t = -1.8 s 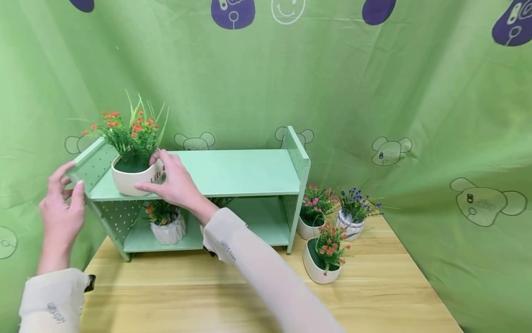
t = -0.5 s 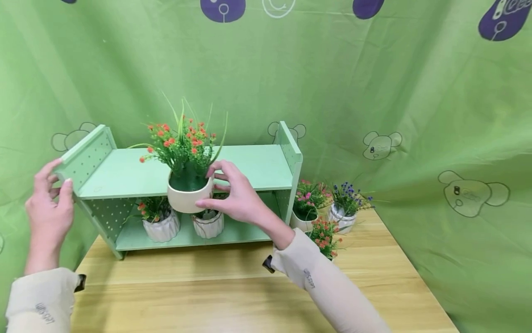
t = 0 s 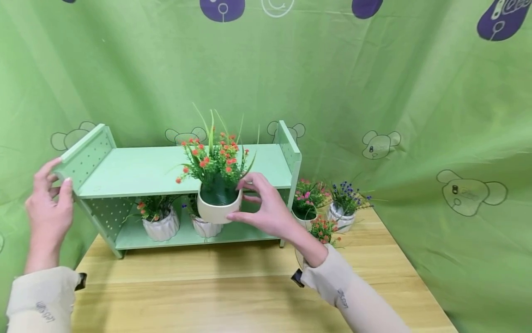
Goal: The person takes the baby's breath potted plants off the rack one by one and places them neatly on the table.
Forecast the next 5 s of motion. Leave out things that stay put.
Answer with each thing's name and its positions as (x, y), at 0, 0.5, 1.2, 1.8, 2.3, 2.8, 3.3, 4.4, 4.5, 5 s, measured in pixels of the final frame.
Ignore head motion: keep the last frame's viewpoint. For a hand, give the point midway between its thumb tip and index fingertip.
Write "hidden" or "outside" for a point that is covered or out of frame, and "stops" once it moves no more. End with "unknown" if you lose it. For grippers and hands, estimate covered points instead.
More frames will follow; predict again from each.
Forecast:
orange flowers in smooth white pot: (219, 188) (251, 202) (316, 206) (363, 202) (380, 209) (369, 225) (359, 235) (353, 245) stops
right hand: (246, 201) (278, 216) (335, 225) (376, 223) (394, 226) (387, 238) (377, 247) (372, 254) stops

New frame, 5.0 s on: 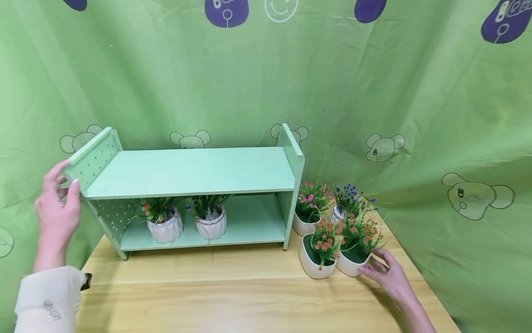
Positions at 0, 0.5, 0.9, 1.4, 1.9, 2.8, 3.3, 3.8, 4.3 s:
right hand: (376, 258) (381, 254) (389, 231) (341, 208) (268, 212) (230, 219) stops

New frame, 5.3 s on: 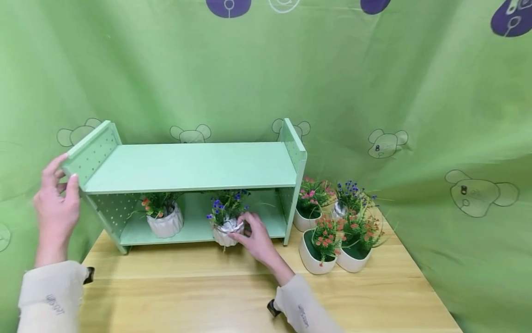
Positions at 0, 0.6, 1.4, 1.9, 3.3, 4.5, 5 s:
purple flowers in ribbed white pot: (228, 221) (242, 233) (261, 250) stops
right hand: (246, 229) (262, 245) (281, 263) (283, 266) (281, 265) (281, 264) (286, 256)

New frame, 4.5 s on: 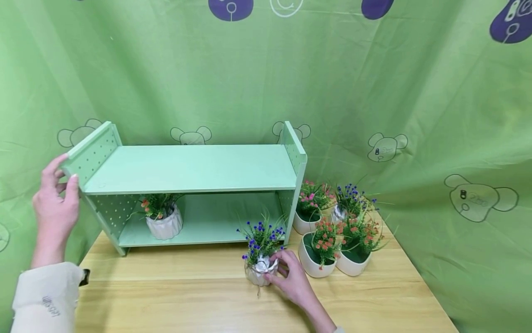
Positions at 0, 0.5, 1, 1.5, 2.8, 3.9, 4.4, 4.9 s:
left hand: (86, 165) (86, 165) (85, 164) (87, 166) (161, 217) (175, 222) (175, 223) (176, 226)
right hand: (280, 267) (285, 258) (303, 210) (312, 154) (310, 156) stops

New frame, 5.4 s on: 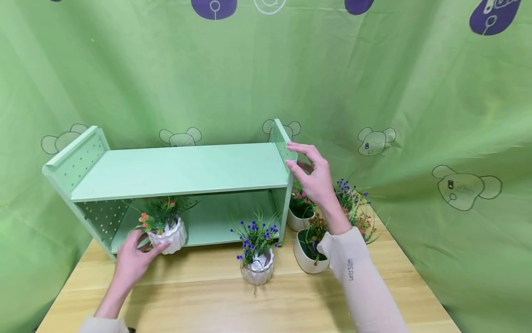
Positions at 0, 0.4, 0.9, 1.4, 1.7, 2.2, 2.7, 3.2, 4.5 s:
orange flowers in ribbed white pot: (165, 227) (175, 233) (189, 241) (197, 250) (198, 253) (199, 258) stops
left hand: (176, 234) (185, 241) (196, 250) (203, 254) (204, 257) (205, 263) (206, 262) (203, 263) (203, 264)

